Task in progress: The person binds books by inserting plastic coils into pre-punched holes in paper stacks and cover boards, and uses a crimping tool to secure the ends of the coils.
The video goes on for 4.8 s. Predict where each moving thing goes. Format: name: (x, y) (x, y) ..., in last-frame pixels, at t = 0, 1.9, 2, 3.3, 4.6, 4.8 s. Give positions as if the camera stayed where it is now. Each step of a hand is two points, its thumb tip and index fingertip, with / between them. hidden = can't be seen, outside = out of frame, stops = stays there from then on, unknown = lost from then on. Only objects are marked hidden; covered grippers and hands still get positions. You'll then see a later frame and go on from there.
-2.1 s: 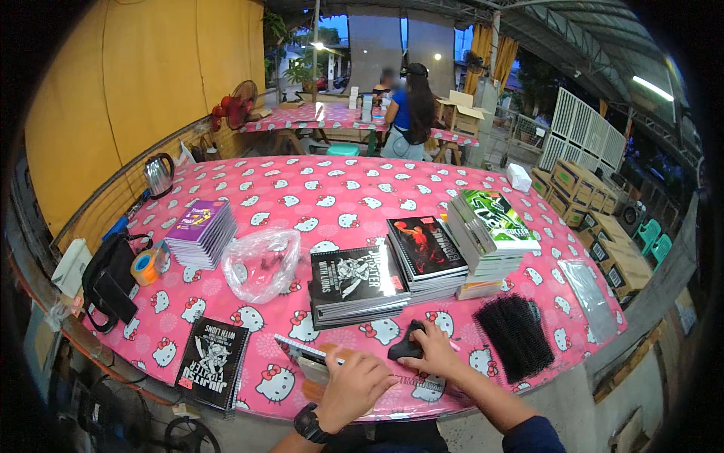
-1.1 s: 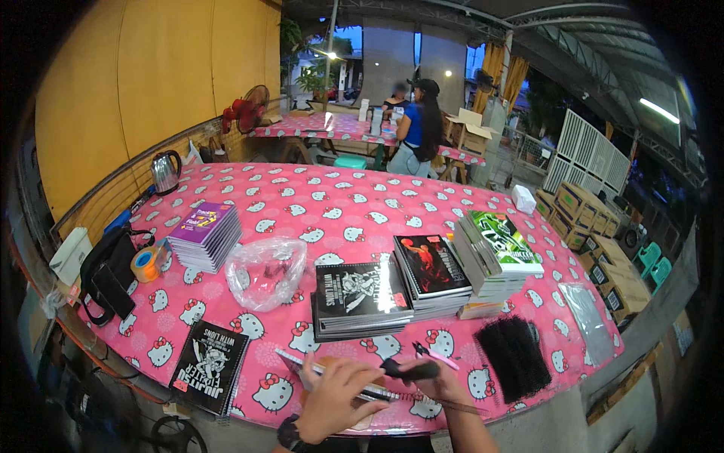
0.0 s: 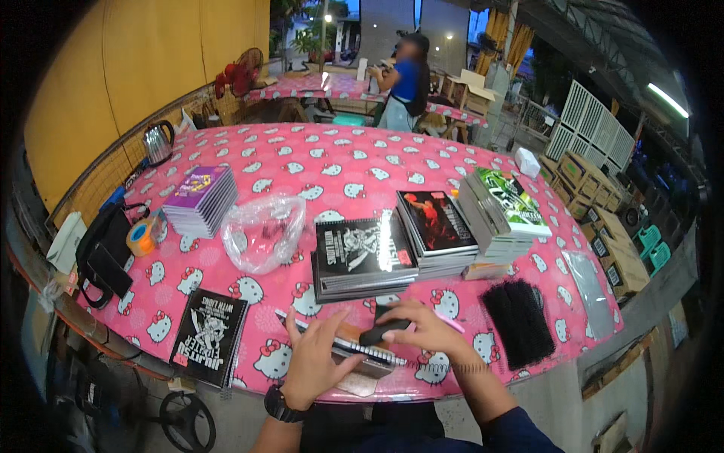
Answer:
black Jiujitsu notebook: (339, 347) (347, 352) (347, 352) (218, 284) (206, 335) (206, 335)
black rubber grip pad: (382, 327) (348, 314) (341, 315) (393, 319) stops
black plastic spiral coil: (413, 364) (363, 355) (357, 354) (174, 258) (233, 343) (233, 343)
left hand: (361, 362)/(345, 314) (311, 331)/(294, 301) (311, 332)/(294, 303) (159, 316)/(166, 314) (326, 266)/(315, 261) (301, 257)/(293, 250)
right hand: (390, 346)/(377, 335) (345, 321)/(333, 311) (346, 325)/(331, 316) (427, 331)/(452, 280) (435, 369)/(435, 345) (446, 369)/(446, 352)

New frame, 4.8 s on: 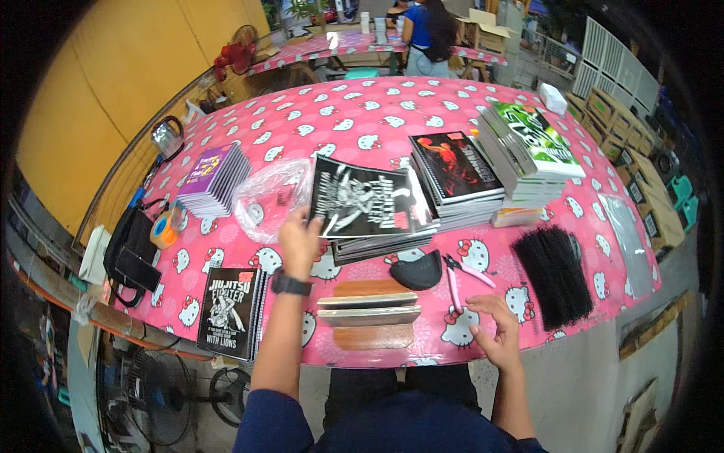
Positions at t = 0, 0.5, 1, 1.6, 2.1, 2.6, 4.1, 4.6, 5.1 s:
black Jiujitsu notebook: (368, 199) (396, 306) (367, 303) (367, 303) (366, 301) (348, 302) (358, 306) (341, 310) (350, 304)
black rubber grip pad: (417, 272) (417, 272) (417, 272) (417, 272) (417, 272) (415, 271) (415, 283) (400, 282) (382, 285)
black plastic spiral coil: hidden hidden hidden (460, 310) (460, 325) (450, 324) (431, 325) (399, 313) (377, 310)
left hand: (317, 218)/(309, 212) (324, 304)/(320, 294) (304, 286)/(297, 270) (430, 323)/(409, 289) (427, 318)/(419, 296) (421, 317)/(417, 304) (380, 313)/(361, 266) (349, 297)/(292, 254) (321, 280)/(312, 257)
right hand: (472, 328)/(472, 310) (437, 312)/(435, 301) (487, 276)/(487, 266) (454, 315)/(446, 301) (446, 321)/(438, 311) (412, 286)/(426, 259) (419, 297)/(409, 283) (405, 290)/(396, 279) (404, 292)/(380, 281)

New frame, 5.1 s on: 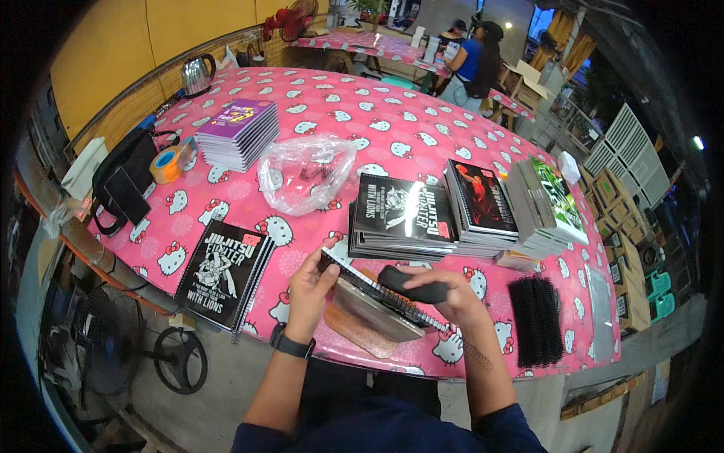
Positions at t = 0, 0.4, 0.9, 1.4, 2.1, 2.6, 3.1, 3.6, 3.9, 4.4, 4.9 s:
black Jiujitsu notebook: (379, 297) (381, 298) (381, 298) (409, 307) (447, 325) (410, 331) (181, 263) (221, 269) stops
black Jiujitsu notebook: (404, 208) (404, 208) (404, 208) (404, 208) (404, 208) (404, 208) (404, 208) (404, 208) (404, 208) (410, 231) (360, 305)
black rubber grip pad: (412, 285) (402, 268) (373, 256) (416, 281) (417, 290) stops
black plastic spiral coil: (407, 308) (400, 302) (392, 295) (419, 303) (454, 310) (420, 305) (221, 268) (251, 286) (258, 285) stops
wooden slotted book stand: (368, 317) (368, 317) (368, 317) (368, 317) (368, 317) (368, 317) (368, 317) (382, 314) (392, 315) stops
left hand: (338, 266)/(330, 240) (341, 266)/(335, 242) (341, 264)/(337, 240) (358, 264)/(358, 242) (421, 305)/(420, 289) (422, 298)/(422, 282) (225, 180)/(220, 189) (270, 259)/(268, 238) (348, 218)/(343, 209) (347, 231)/(345, 217) (312, 287)/(312, 274)
right hand: (431, 297)/(405, 281) (411, 280)/(390, 268) (388, 262)/(371, 249) (428, 310)/(426, 294) (436, 314)/(446, 292) (425, 303)/(434, 290) (464, 309)/(474, 303) (415, 335)/(423, 308) (435, 328)/(451, 297) (461, 294)/(465, 286) (431, 347)/(427, 336)

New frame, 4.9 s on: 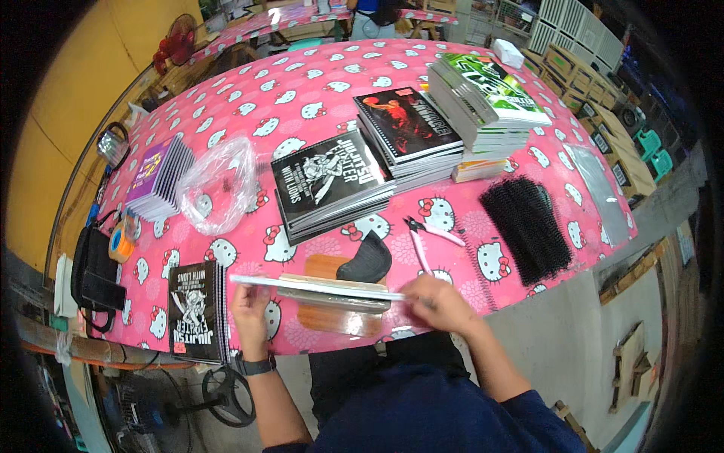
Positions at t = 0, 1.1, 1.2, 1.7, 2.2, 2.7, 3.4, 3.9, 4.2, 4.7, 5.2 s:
black Jiujitsu notebook: (320, 290) (313, 280) (312, 280) (302, 281) (307, 279) (304, 283) (314, 283) (326, 284) (322, 287) (343, 288) (354, 286)
black rubber grip pad: (366, 262) (366, 262) (366, 262) (366, 262) (412, 257) (409, 264) (401, 256) (400, 258) (398, 272) (411, 294) (400, 259)
black plastic spiral coil: (436, 300) (428, 292) (423, 291) (423, 295) (439, 293) (433, 295) (430, 277) (409, 289) (408, 300) (446, 316) (426, 283)
left hand: (269, 292)/(265, 279) (393, 294)/(379, 269) (392, 296)/(379, 270) (393, 301)/(393, 287) (397, 292)/(391, 277) (389, 285)/(380, 273) (380, 288)/(366, 268) (375, 299)/(359, 269) (365, 299)/(348, 271) (367, 294)/(351, 276) (370, 291)/(350, 277)
right hand: (412, 304)/(404, 294) (409, 297)/(399, 280) (407, 302)/(398, 287) (394, 256)/(388, 235) (425, 247)/(417, 240) (407, 291)/(410, 247) (433, 246)/(399, 240) (411, 281)/(394, 260) (420, 279)/(395, 266) (444, 300)/(399, 276) (412, 270)/(396, 249)

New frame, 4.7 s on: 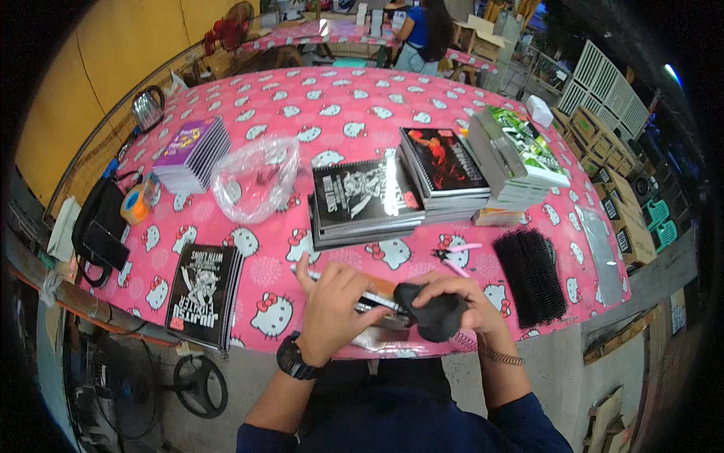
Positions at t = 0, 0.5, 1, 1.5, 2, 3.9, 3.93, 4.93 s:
black Jiujitsu notebook: (362, 300) (373, 299) (364, 296) (368, 301) (366, 291) (359, 283) stops
black rubber grip pad: (433, 311) (424, 281) (433, 277) (426, 291) (432, 280) stops
pink-handled crimping pliers: (451, 256) (451, 256) (451, 256) (451, 256) (451, 256) (451, 256) (451, 256) (426, 301)
black plastic spiral coil: (458, 336) (442, 307) (447, 320) (440, 329) (453, 299) (435, 261) (441, 261) (444, 252)
left hand: (385, 309)/(374, 289) (389, 306)/(374, 289) (398, 312)/(393, 296) (393, 321)/(390, 305) (395, 301)/(396, 287) (384, 279)/(382, 270) (388, 278)/(386, 268) (383, 270)/(378, 262)
right hand: (461, 320)/(419, 296) (434, 291)/(417, 273) (465, 284)/(426, 270) (450, 301)/(422, 285) (482, 298)/(478, 281) (472, 247)/(471, 238) (474, 252)/(470, 241) (405, 306)/(410, 281)

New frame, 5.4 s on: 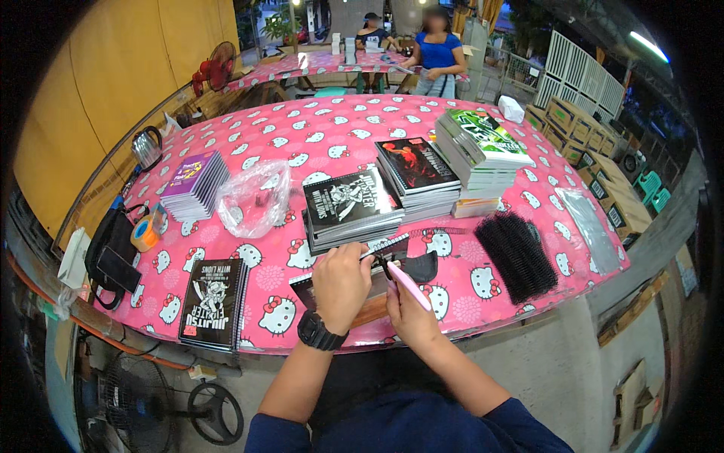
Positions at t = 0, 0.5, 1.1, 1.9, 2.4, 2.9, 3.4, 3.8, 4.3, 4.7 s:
black Jiujitsu notebook: (351, 273) (351, 268) (363, 274) (361, 280) (368, 284) (357, 275) (354, 274) (355, 277) (364, 279) (358, 282)
pink-handled crimping pliers: (402, 279) (379, 279) (469, 283) (471, 276) (474, 269) stops
black plastic spiral coil: (416, 233) (412, 227) (440, 275) (443, 278) (420, 281) (393, 270) (385, 269) (393, 271) (424, 281) (421, 283)
left hand: (369, 258)/(363, 252) (368, 258)/(365, 249) (382, 277)/(376, 266) (382, 284)/(374, 271) (379, 288)/(375, 275) (374, 280)/(371, 267) (382, 273)/(375, 266) (380, 278)/(374, 269) (392, 286)/(384, 275) (388, 288)/(382, 278)
right hand: (388, 289)/(390, 268) (385, 293)/(383, 261) (480, 282)/(481, 273) (446, 272)/(437, 264) (418, 294)/(407, 279) (398, 279)/(394, 264) (396, 275)/(391, 263) (395, 277)/(382, 253) (441, 251)/(445, 235) (429, 257)/(435, 243)

